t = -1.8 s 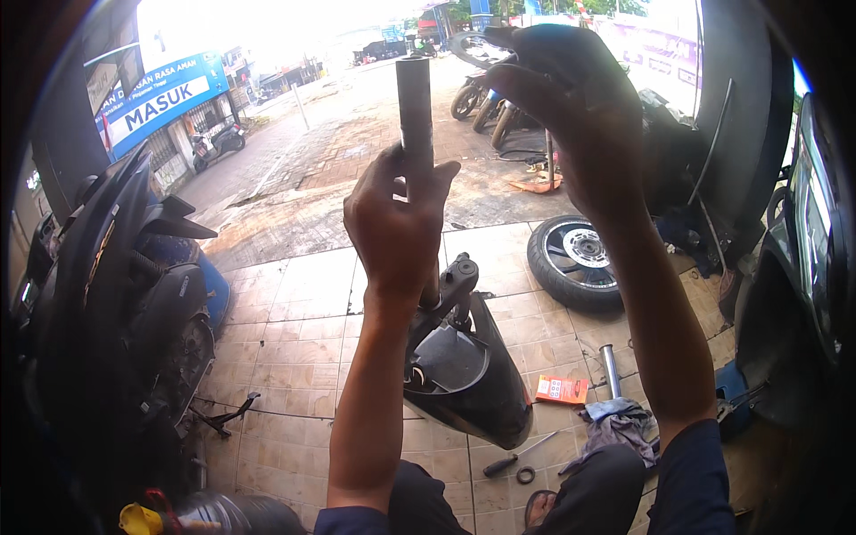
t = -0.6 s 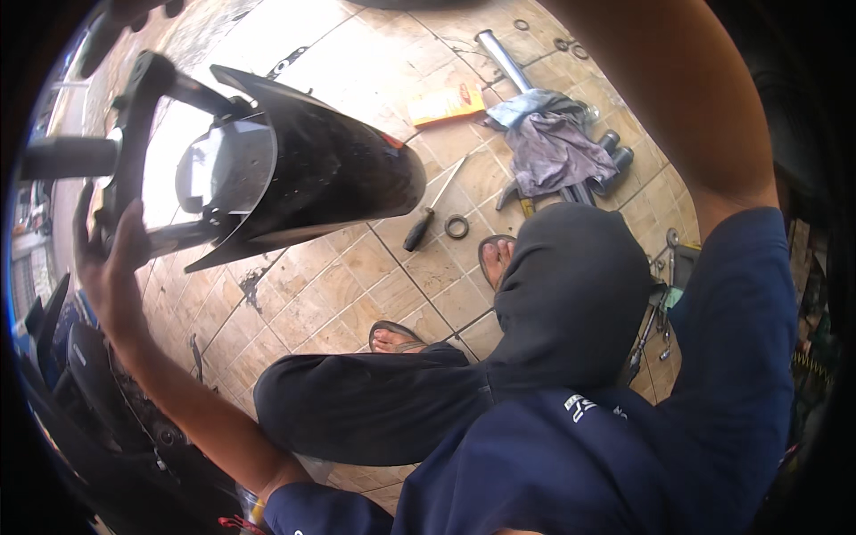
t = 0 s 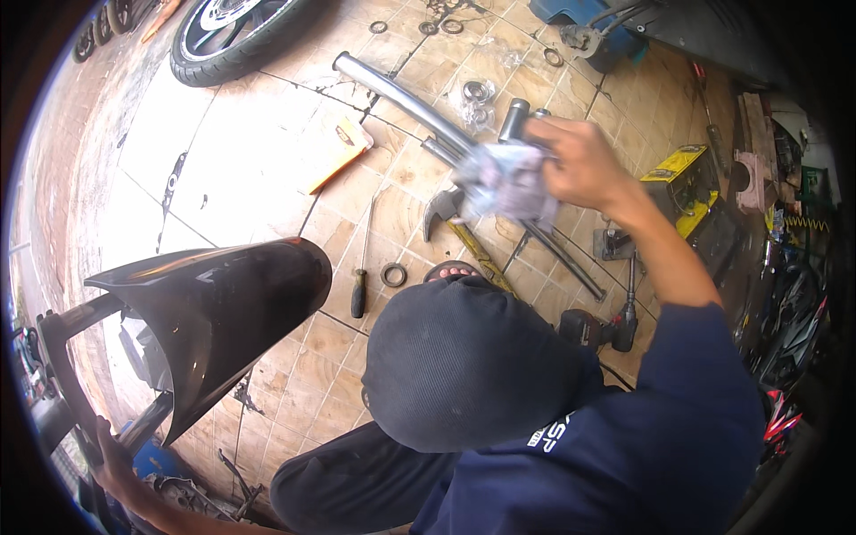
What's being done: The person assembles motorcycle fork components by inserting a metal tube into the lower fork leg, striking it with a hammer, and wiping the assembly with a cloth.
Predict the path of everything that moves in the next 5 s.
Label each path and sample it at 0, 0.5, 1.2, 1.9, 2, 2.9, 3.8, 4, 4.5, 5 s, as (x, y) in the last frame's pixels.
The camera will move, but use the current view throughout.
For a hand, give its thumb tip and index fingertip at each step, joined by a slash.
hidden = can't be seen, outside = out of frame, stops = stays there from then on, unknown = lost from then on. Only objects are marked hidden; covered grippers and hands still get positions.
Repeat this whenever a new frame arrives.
motorcycle front fork with black fender: (160, 341) (161, 338) (157, 340) (154, 341) (132, 350) (144, 383) (149, 394) (140, 396) (170, 338) (148, 365)
purple-grey cloth rag: (506, 185) (596, 232) stops
silver bearing race ring: hidden hidden hidden (83, 386) (68, 370) (83, 371) (86, 380) (75, 386) (74, 382) (74, 378)
shiny steel bearing ring: (475, 92) (475, 92) (482, 94) (474, 98) (482, 99) hidden (77, 382) (68, 381) (70, 375) (71, 370)
left hand: (97, 421)/(85, 420) (97, 420)/(87, 418) (107, 421)/(85, 415) (109, 410)/(89, 404) (100, 395)/(80, 400) (127, 406)/(85, 385) (124, 409)/(85, 394) (107, 414)/(72, 399) (72, 425)/(61, 409) (94, 388)/(64, 368)
right hand: (551, 153)/(535, 142) (502, 112)/(501, 107) (489, 102)/(492, 96) (481, 107)/(489, 98) (484, 109)/(491, 102) unknown

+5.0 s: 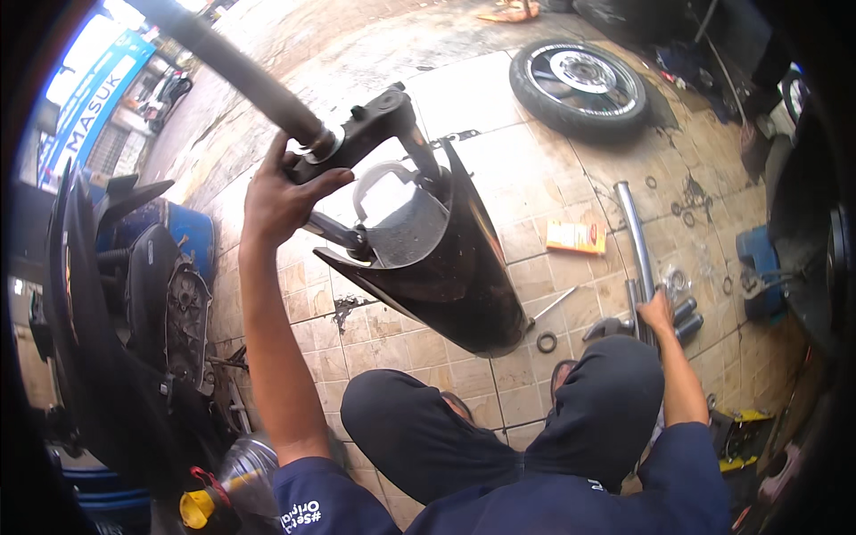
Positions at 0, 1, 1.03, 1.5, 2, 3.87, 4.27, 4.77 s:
motorcycle front fork with black fender: (401, 221) (374, 222) (373, 225) (369, 220) (377, 226) hidden hidden hidden
long wide steel tube: (643, 267) (423, 33) (404, 23) outside outside (180, 42) hidden hidden
claw hammer with yellow handle: (609, 330) hidden hidden hidden hidden (645, 370) (749, 201) hidden
silver bearing race ring: (325, 147) (345, 157) (345, 159) (338, 160) (349, 167) hidden hidden hidden
shiny steel bearing ring: (321, 142) (343, 149) (342, 151) (335, 152) (346, 160) hidden hidden hidden
left hand: (348, 175)/(312, 131) (366, 183)/(323, 139) (364, 183)/(323, 140) (331, 157)/(316, 148) (319, 160)/(318, 149) unknown

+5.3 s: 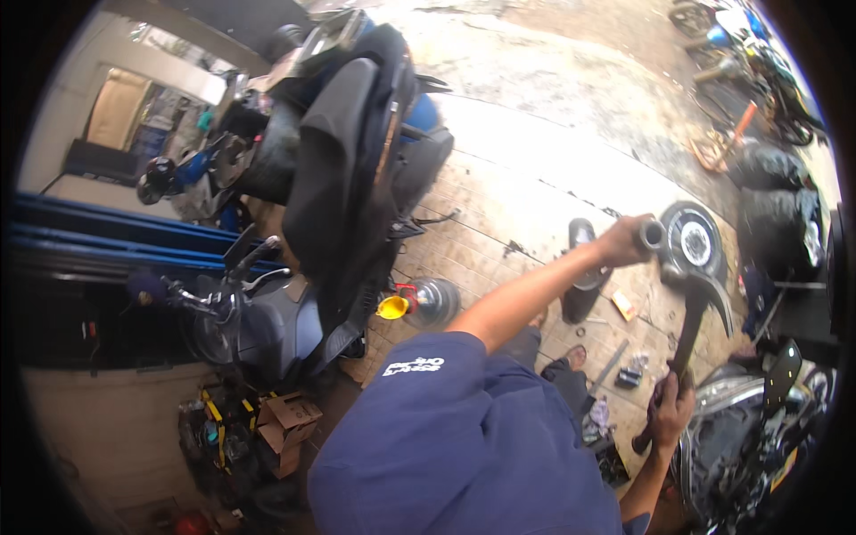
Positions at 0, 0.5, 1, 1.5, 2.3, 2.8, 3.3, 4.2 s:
motorcycle front fork with black fender: (583, 277) (588, 263) (584, 253) (581, 248) (573, 252) (583, 255) stops
long wide steel tube: (621, 246) (619, 229) (618, 221) (617, 207) (607, 211) (616, 209) stops
claw hammer with yellow handle: (686, 341) (777, 418) (810, 379) (819, 341) (715, 248) (698, 245) (708, 259) (748, 286)
left hand: (648, 247)/(651, 227) (645, 237)/(646, 222) (648, 231)/(650, 216) (649, 214)/(651, 199) (639, 214)/(643, 197) (646, 211)/(648, 195) (642, 210)/(642, 198) (639, 208)/(645, 194)
right hand: (669, 369)/(665, 358) (784, 432)/(792, 388) unknown

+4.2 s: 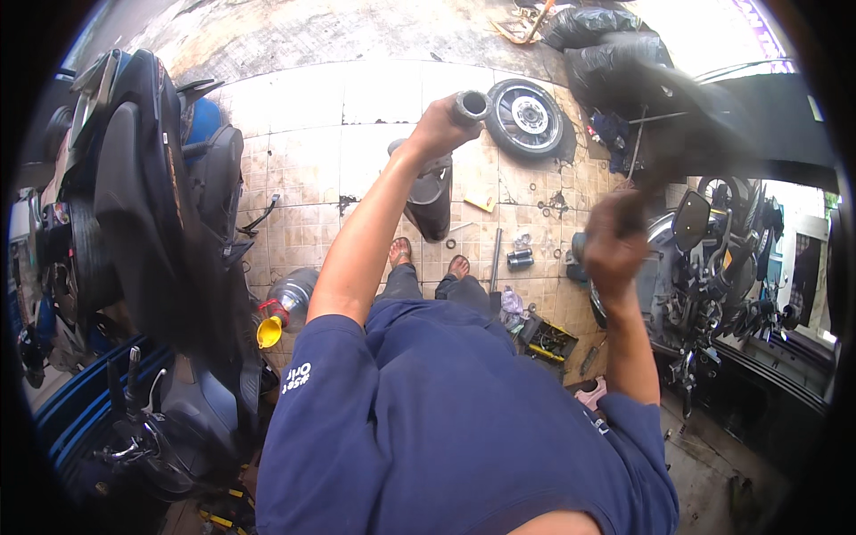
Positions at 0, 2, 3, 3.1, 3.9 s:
motorcycle front fork with black fender: (427, 191) (395, 158) (455, 185) (452, 184) (441, 182)
long wide steel tube: (447, 131) (371, 66) (459, 140) (456, 138) (457, 130)
claw hammer with yellow handle: (645, 187) hidden (585, 225) (591, 216) (595, 183)
left hand: (478, 126)/(481, 108) (426, 8)/(425, 6) (484, 129)/(478, 119) (481, 127)/(475, 117) (493, 122)/(489, 113)
right hand: (596, 194)/(596, 181) (444, 392)/(443, 398) (584, 246)/(580, 242) (591, 241)/(585, 236) (579, 197)/(577, 203)

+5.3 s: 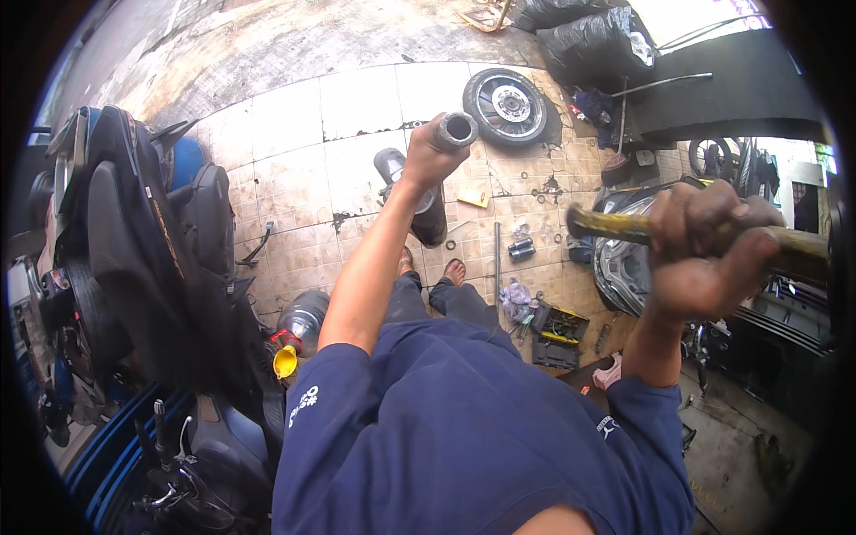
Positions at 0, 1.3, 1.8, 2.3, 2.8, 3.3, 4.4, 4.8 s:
motorcycle front fork with black fender: (427, 203) (429, 207) (417, 204) (415, 201) (408, 188) (400, 183) (382, 169) (383, 173)
long wide steel tube: (437, 154) (439, 169) (459, 166) (547, 174) (500, 222) (493, 229) stops
claw hammer with yellow handle: (729, 238) (452, 141) (522, 181) (588, 203) (523, 216) (510, 223) (498, 222) (498, 222)
left hand: (469, 144)/(464, 131) (435, 184)/(436, 152) (415, 210)/(392, 184) (395, 201)/(386, 183) (382, 177)/(376, 166) (372, 170)/(369, 161) (363, 164)/(347, 154) (362, 166)/(345, 156)
right hand: (725, 219)/(701, 192) (420, 176)/(435, 152) (535, 112)/(538, 84) (617, 134)/(612, 119) (514, 202)/(519, 203) (501, 206)/(505, 206) (552, 288)/(553, 287) (527, 272)/(532, 271)

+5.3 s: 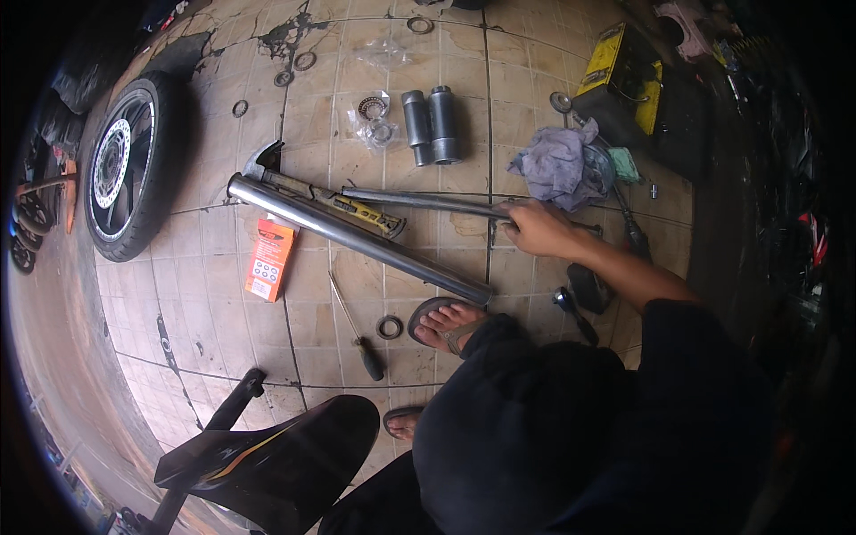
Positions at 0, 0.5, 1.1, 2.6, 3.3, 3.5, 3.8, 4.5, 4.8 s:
motorcycle front fork with black fender: (227, 479) (230, 466) (228, 470) outside outside outside outside outside outside
purple-grey cloth rag: (564, 166) (556, 170) (514, 275) hidden hidden hidden hidden hidden hidden
thin dark seal ring: hidden hidden (556, 211) hidden outside outside outside outside outside
right hand: (503, 230)/(495, 210) (557, 170)/(551, 146) (544, 208)/(545, 203) unknown

